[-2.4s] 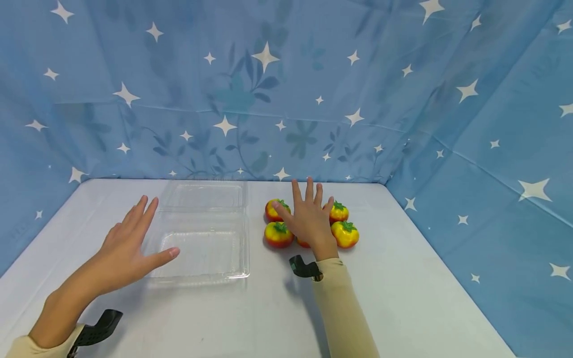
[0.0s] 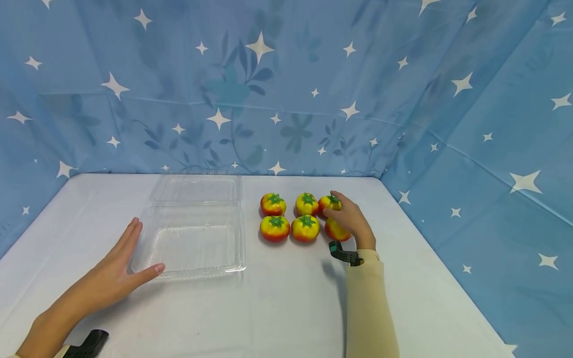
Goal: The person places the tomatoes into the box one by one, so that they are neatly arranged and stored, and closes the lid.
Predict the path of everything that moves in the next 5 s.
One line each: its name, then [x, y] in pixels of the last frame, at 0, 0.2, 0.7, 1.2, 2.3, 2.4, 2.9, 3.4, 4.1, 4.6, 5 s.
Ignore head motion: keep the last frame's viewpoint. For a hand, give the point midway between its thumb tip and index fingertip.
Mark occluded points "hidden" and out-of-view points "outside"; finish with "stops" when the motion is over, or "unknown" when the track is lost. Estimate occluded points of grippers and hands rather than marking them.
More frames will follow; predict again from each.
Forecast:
red and yellow tomato: [330, 207] [331, 207] [332, 206] [336, 193] [284, 178] [279, 177] [230, 181] [183, 189] [157, 223] [160, 228] [160, 230]
right hand: [332, 202] [331, 204] [335, 204] [339, 191] [287, 173] [282, 174] [235, 177] [185, 187] [161, 217] [166, 227] [161, 227]

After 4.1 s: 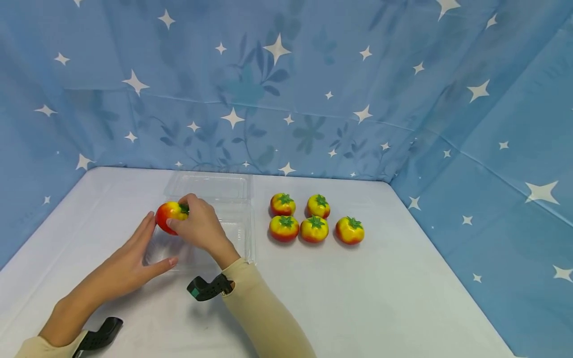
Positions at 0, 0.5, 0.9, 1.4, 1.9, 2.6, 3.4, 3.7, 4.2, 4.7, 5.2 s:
red and yellow tomato: [349, 231] [349, 231] [349, 231] [349, 231] [349, 231] [349, 231] [349, 231] [349, 231] [349, 231] [350, 229] [349, 212]
right hand: [177, 213] [180, 222] [176, 222] [175, 220] [176, 218] [204, 194] [301, 185] [328, 187] [349, 209] [345, 226] [347, 208]

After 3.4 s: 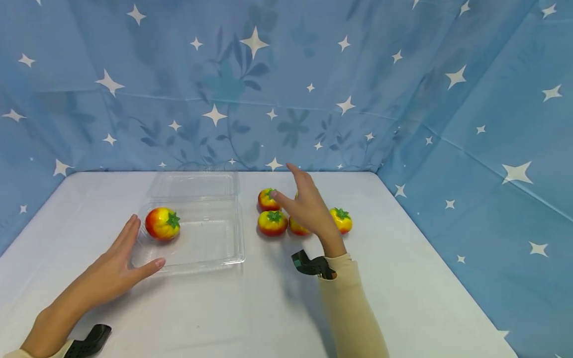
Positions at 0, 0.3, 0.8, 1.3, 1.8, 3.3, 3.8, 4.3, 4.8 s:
red and yellow tomato: [339, 222] [339, 222] [339, 222] [336, 221] [334, 204] [233, 181] [184, 204] [159, 237] [154, 248]
right hand: [284, 179] [312, 180] [335, 201] [332, 218] [333, 200] [233, 176] [182, 202] [157, 234] [151, 246]

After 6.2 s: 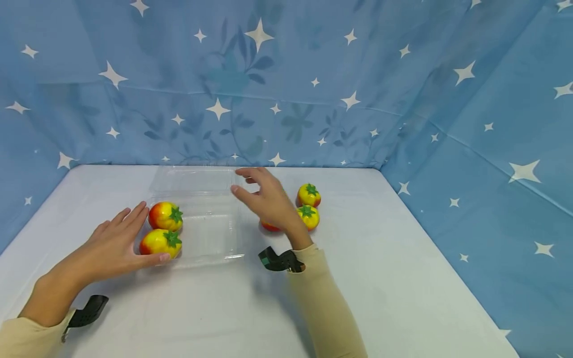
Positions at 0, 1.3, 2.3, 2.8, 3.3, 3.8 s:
red and yellow tomato: [309, 196] [309, 196] [311, 194] [309, 188] [302, 180] [287, 177]
right hand: [238, 182] [310, 190] [315, 191] [313, 183] [304, 175] [290, 172]

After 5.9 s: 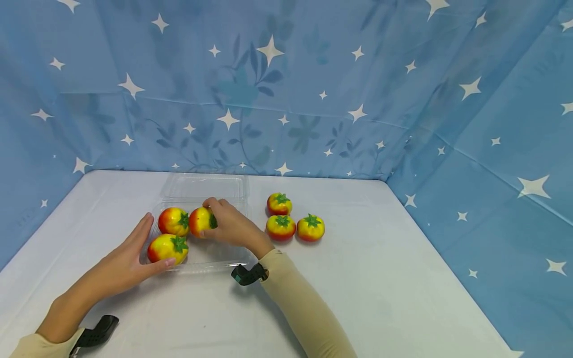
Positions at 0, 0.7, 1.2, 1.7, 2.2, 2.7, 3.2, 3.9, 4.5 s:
red and yellow tomato: [311, 228] [311, 228] [311, 228] [311, 228] [311, 228] [311, 228] [309, 227] [314, 216] [301, 197]
right hand: [204, 221] [203, 220] [208, 215] [226, 205] [259, 202] [298, 213] [307, 227] [312, 216] [299, 195]

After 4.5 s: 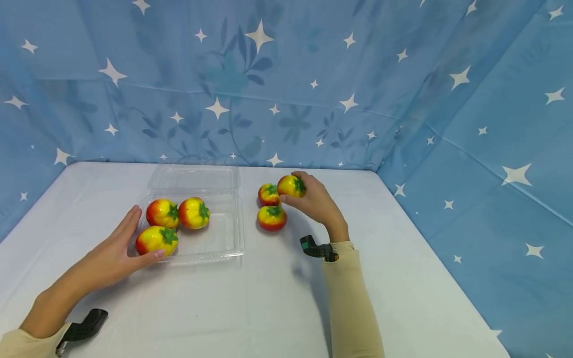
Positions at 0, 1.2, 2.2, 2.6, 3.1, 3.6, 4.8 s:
red and yellow tomato: [292, 188] [221, 199] [191, 236] [190, 239] stops
right hand: [290, 186] [218, 196] [190, 231] [189, 234] [191, 238] [193, 234] [270, 176]

